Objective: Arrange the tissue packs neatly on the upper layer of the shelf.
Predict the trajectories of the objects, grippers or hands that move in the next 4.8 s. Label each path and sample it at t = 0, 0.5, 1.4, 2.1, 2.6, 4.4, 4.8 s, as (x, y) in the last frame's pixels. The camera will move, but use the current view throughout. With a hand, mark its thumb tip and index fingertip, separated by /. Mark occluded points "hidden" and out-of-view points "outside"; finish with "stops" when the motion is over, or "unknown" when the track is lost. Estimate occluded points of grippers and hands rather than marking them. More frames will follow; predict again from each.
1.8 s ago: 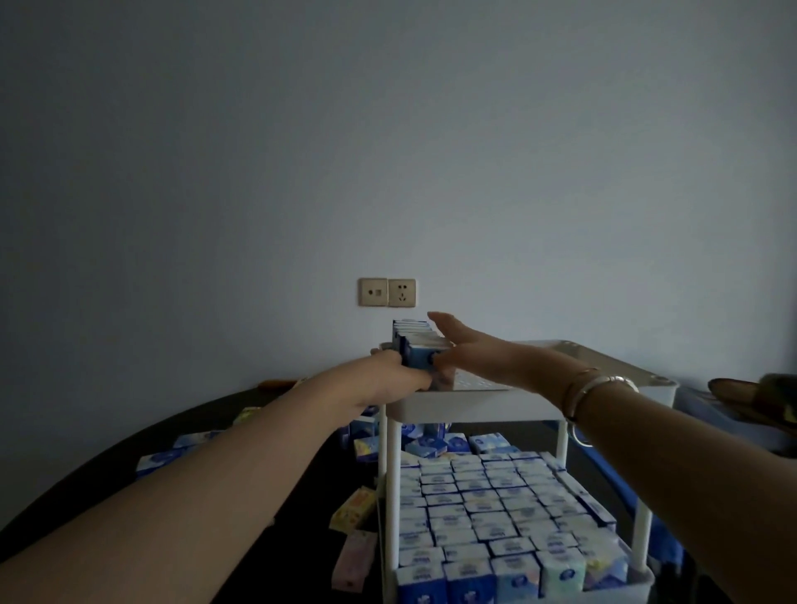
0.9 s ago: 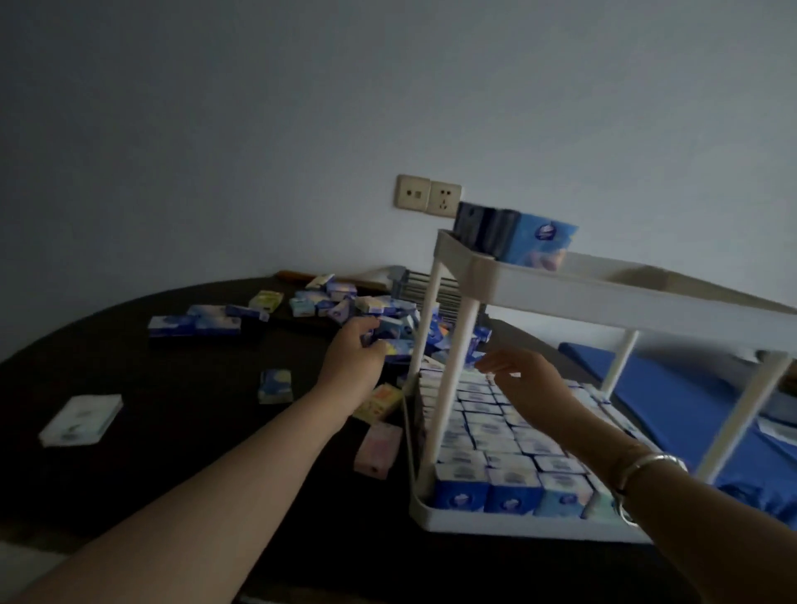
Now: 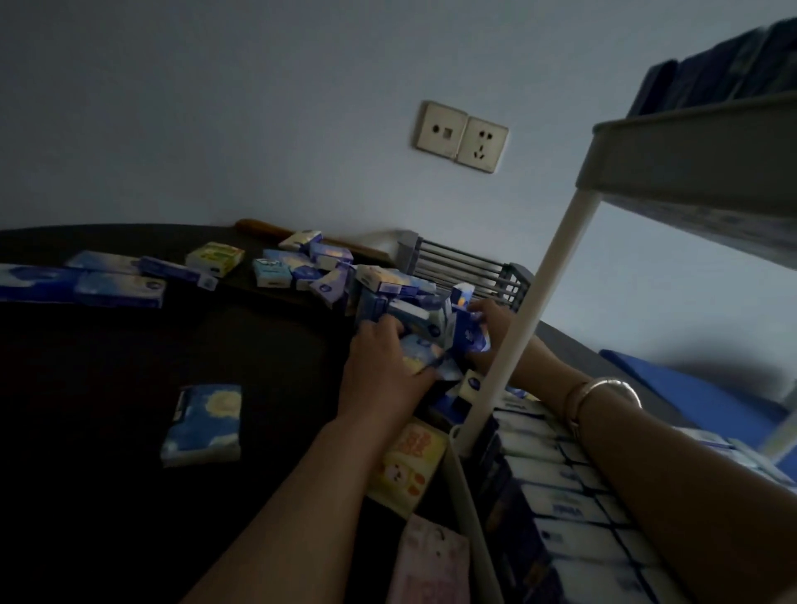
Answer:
bunch of blue tissue packs: (423, 352) (417, 332) (406, 333) hidden hidden outside outside
left hand: (442, 351)/(407, 326) (430, 303)/(411, 288) (424, 305)/(394, 277) unknown
right hand: (461, 346)/(469, 323) (432, 315)/(425, 315) (505, 337)/(512, 312) unknown

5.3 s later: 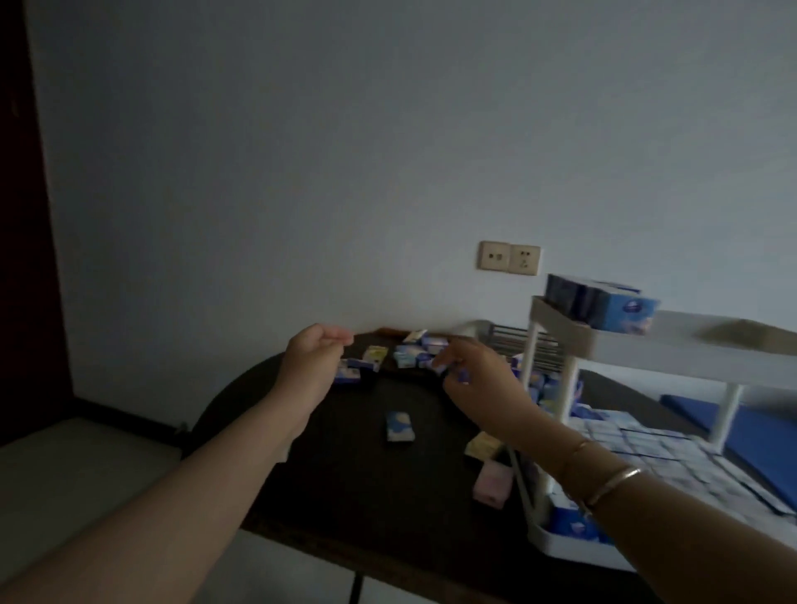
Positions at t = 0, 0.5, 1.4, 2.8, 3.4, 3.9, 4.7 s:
dark blue tissue pack: (346, 375) (317, 369) (316, 371) (335, 304) (508, 225) (682, 322) (629, 334)
blue and peach tissue pack: (341, 375) (341, 375) (342, 369) (350, 300) (533, 214) (692, 296) (633, 313)
blue tissue pack: (359, 367) (359, 367) (359, 367) (364, 294) (540, 197) (676, 282) (621, 303)
left hand: (337, 343)/(355, 331) (317, 375)/(316, 350) (315, 358)/(305, 355) (343, 284)/(344, 293) (511, 195)/(550, 218) (603, 266)/(602, 262) (601, 293)/(604, 298)
right hand: (451, 373)/(431, 362) (360, 383)/(352, 372) (340, 369)/(346, 359) (369, 296)/(362, 291) (513, 241)/(550, 188) (690, 300)/(680, 279) (641, 346)/(622, 335)

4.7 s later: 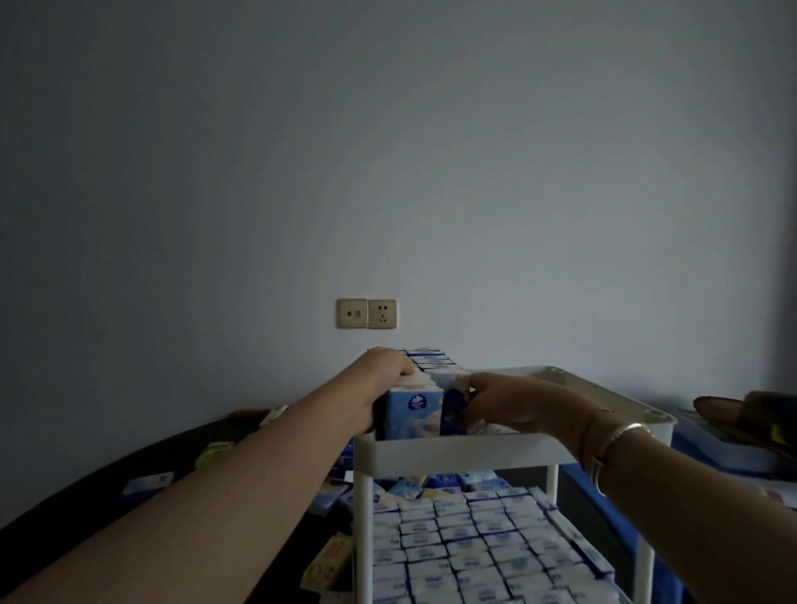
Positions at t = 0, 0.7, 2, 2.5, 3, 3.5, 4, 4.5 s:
light blue and peach tissue pack: (148, 484) hidden (147, 504) (180, 512) (203, 513) (175, 519) (139, 469) (386, 313)
pair of dark blue tissue packs: (330, 474) (330, 474) (330, 474) (330, 474) (337, 467) (275, 472) (171, 436) (416, 287)
left hand: (409, 373)/(413, 378) (95, 427)/(139, 396) (125, 510)/(100, 506) (189, 496)/(193, 490) (197, 493)/(212, 482) (183, 490)/(182, 483) (152, 419)/(187, 409) (371, 259)/(420, 298)
right hand: (458, 424)/(442, 412) (184, 407)/(168, 352) (149, 508)/(157, 498) (188, 506)/(191, 505) (332, 485)/(344, 454) (276, 477)/(294, 459) (143, 464)/(168, 400) (385, 335)/(425, 269)

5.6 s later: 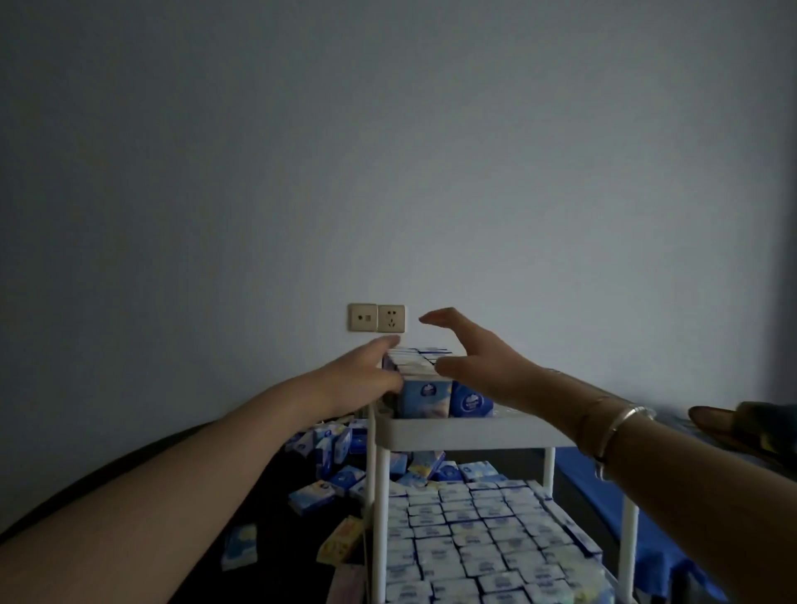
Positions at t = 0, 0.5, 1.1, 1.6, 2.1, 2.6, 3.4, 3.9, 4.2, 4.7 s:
light blue and yellow tissue pack: (313, 497) (313, 497) (300, 496) (230, 498) (228, 502) (212, 502) (190, 441) (335, 309) (455, 287) (475, 364)
blue and pink tissue pack: hidden hidden (299, 458) (299, 458) (239, 468) (221, 489) (201, 426) (347, 292) (465, 277) (471, 353)
blue and white tissue pack: hidden (345, 478) (345, 478) (345, 478) (345, 478) (339, 477) (216, 412) (363, 274) (474, 266) (469, 342)
left hand: (401, 379)/(403, 333) (212, 440)/(223, 409) (230, 488)/(234, 471) (225, 475)/(243, 476) (214, 467)/(245, 473) (225, 479)/(225, 470) (187, 405)/(209, 407) (347, 266)/(363, 280) (444, 245)/(467, 296) (441, 350)/(439, 347)
right hand: (433, 362)/(417, 312) (259, 424)/(262, 391) (285, 503)/(311, 477) (247, 478)/(247, 470) (257, 459)/(246, 466) (312, 482)/(329, 458) (212, 414)/(210, 406) (335, 317)/(344, 269) (441, 304)/(462, 267) (459, 371)/(468, 347)

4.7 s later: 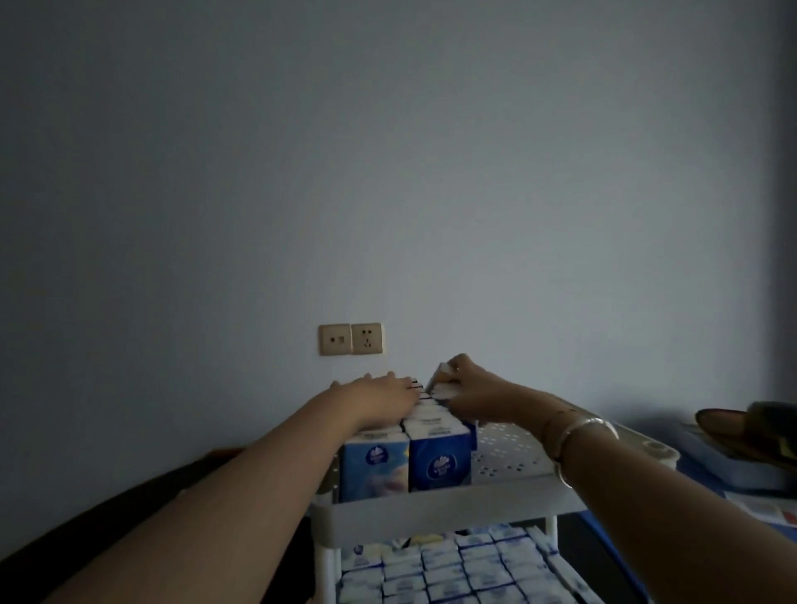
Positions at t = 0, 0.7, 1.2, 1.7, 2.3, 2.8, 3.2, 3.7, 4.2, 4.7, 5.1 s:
pale blue and yellow tissue pack: hidden hidden hidden hidden hidden (273, 491) (259, 494) (179, 544) (179, 547) (136, 578) outside
purple and blue tissue packs: hidden hidden hidden hidden hidden (264, 501) (264, 501) (264, 501) (259, 514) (173, 499) (43, 514)
left hand: (410, 385)/(410, 379) (410, 395)/(414, 390) (406, 389)/(406, 388) (297, 362)/(322, 359) (54, 569)/(88, 550) (187, 555)/(198, 546) (186, 531)/(192, 523) (181, 521)/(193, 512) (185, 523)/(188, 514) (135, 525)/(158, 531) (50, 510)/(94, 498)
right hand: (433, 409)/(444, 377) (435, 415)/(456, 360) (449, 439)/(461, 429) (412, 360)/(371, 326) (158, 554)/(166, 518) (242, 541)/(254, 497) (254, 495)/(265, 472) (245, 502)/(262, 483) (248, 529)/(267, 492) (146, 514)/(182, 478) (1, 528)/(55, 456)

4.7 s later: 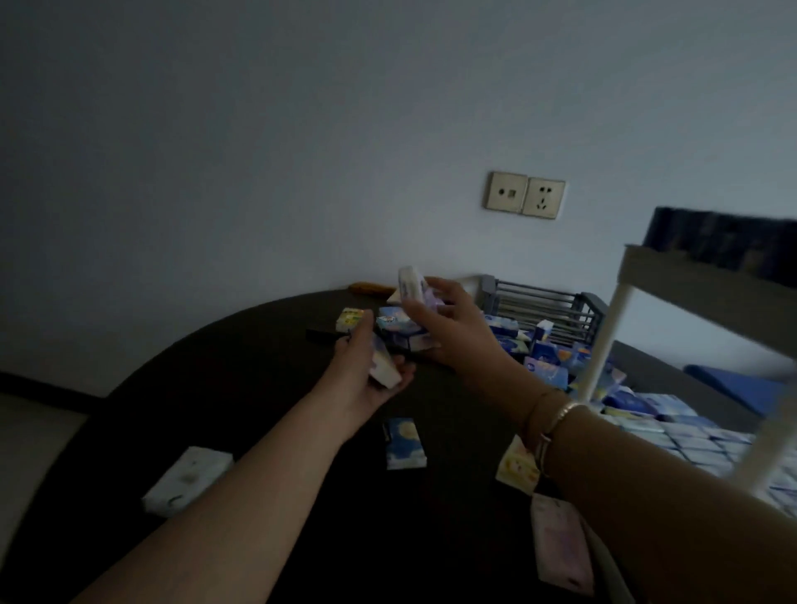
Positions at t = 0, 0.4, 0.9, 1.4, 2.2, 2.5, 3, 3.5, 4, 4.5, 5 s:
pale blue and yellow tissue pack: (381, 361) (416, 306) hidden outside outside outside outside outside hidden hidden hidden
purple and blue tissue packs: (417, 296) (483, 223) outside outside outside outside outside hidden hidden hidden hidden
left hand: (376, 312)/(384, 326) (453, 231)/(473, 240) outside outside outside/(781, 247) (791, 254)/(764, 248) outside (634, 249)/(668, 258) (368, 339)/(381, 324) (364, 343)/(368, 327) (363, 342)/(366, 328)
right hand: (402, 302)/(419, 278) (480, 213)/(476, 149) unknown

